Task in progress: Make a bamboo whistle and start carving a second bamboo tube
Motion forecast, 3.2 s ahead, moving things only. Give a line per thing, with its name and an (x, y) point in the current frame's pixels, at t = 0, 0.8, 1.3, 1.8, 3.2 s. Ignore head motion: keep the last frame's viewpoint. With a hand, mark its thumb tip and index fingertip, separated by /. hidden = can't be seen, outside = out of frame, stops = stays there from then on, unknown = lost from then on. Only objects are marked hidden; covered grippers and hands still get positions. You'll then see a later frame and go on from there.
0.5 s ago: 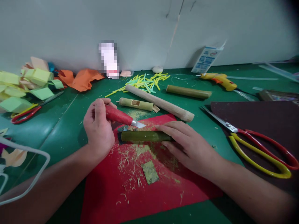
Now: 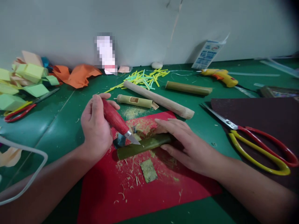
red-handled carving knife: (117, 121) (119, 120) (127, 120) (128, 121) (126, 123)
dark green bamboo tube: (144, 145) (147, 145) (146, 143) (146, 145) (149, 149)
left hand: (94, 93)/(108, 96) (96, 94)/(110, 98) (106, 95)/(114, 99) (107, 98)/(114, 99) (108, 99)/(115, 100)
right hand: (165, 143)/(154, 125) (172, 141)/(167, 128) (165, 145)/(159, 132) (168, 142)/(159, 136) (173, 150)/(162, 142)

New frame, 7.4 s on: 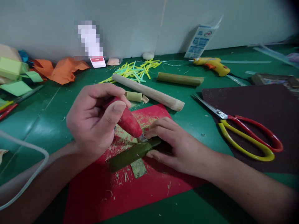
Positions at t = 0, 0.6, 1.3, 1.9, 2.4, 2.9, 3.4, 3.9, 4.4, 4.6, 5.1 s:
red-handled carving knife: (127, 120) (128, 117) (119, 131) (120, 128) (118, 136) (116, 140) (114, 145) (114, 144) (114, 145) (113, 144) (108, 148)
left hand: (125, 100)/(126, 92) (134, 96)/(138, 109) (121, 113)/(134, 125) (128, 112)/(132, 129) (120, 121)/(124, 131) (120, 125)/(121, 137) (120, 135)/(122, 146) (122, 133)/(124, 148) (119, 132)/(122, 148) (117, 134)/(121, 148) (113, 136)/(118, 151)

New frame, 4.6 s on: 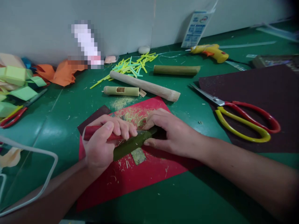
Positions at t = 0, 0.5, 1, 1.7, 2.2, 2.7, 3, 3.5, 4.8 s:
red-handled carving knife: (112, 133) (108, 136) (102, 138) (97, 149) (97, 147) (109, 136) (112, 138) (112, 144) (110, 147)
dark green bamboo tube: (135, 142) (135, 143) (136, 142) (136, 145) (139, 144) (141, 143) (141, 142) stops
left hand: (115, 124)/(119, 136) (111, 127)/(116, 138) (105, 128)/(109, 141) (102, 137)/(108, 155) (106, 137)/(111, 154) (115, 120)/(122, 144) (127, 127)/(128, 147) (131, 141)/(131, 153) (119, 147)/(123, 152)
right hand: (145, 141)/(146, 133) (145, 141)/(146, 132) (146, 141)/(146, 132) (148, 143)/(148, 135) (151, 142)/(147, 135) (151, 144)/(146, 138) (150, 144)/(145, 138) stops

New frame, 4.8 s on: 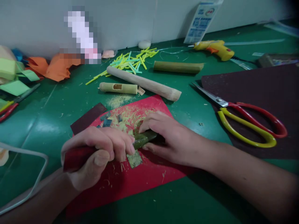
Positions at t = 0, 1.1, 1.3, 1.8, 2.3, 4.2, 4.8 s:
red-handled carving knife: (98, 153) (94, 155) (90, 158) (83, 160) (92, 163) (94, 141) (103, 147)
left hand: (107, 154)/(114, 158) (103, 145)/(105, 165) (99, 146)/(100, 167) (86, 145)/(92, 165) (129, 150)/(129, 152) (124, 141)/(122, 132) (130, 145)/(138, 139)

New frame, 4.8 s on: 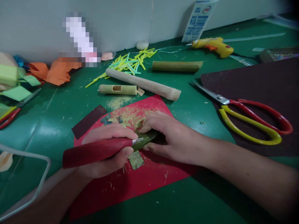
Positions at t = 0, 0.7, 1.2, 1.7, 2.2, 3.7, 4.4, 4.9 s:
red-handled carving knife: (104, 149) (103, 150) (102, 156) (102, 156) (97, 160) (90, 160) (100, 155) (104, 153)
left hand: (131, 147)/(138, 140) (133, 146)/(140, 143) (133, 151)/(142, 144) (132, 151)/(139, 143) (130, 151)/(135, 145) (124, 147)/(129, 146) (131, 153)/(136, 143) (133, 151)/(137, 141)

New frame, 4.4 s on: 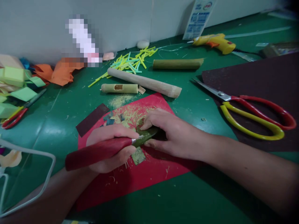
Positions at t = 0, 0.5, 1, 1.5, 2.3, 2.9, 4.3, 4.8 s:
red-handled carving knife: (104, 150) (107, 148) (101, 149) (92, 155) (97, 155) (107, 153) (95, 156) (91, 156)
left hand: (133, 148)/(137, 139) (135, 146)/(139, 136) (129, 142)/(134, 140) (125, 141)/(129, 141) (127, 144)/(131, 140) (137, 148)/(140, 139) (129, 143)/(136, 143) (126, 143)/(131, 145)

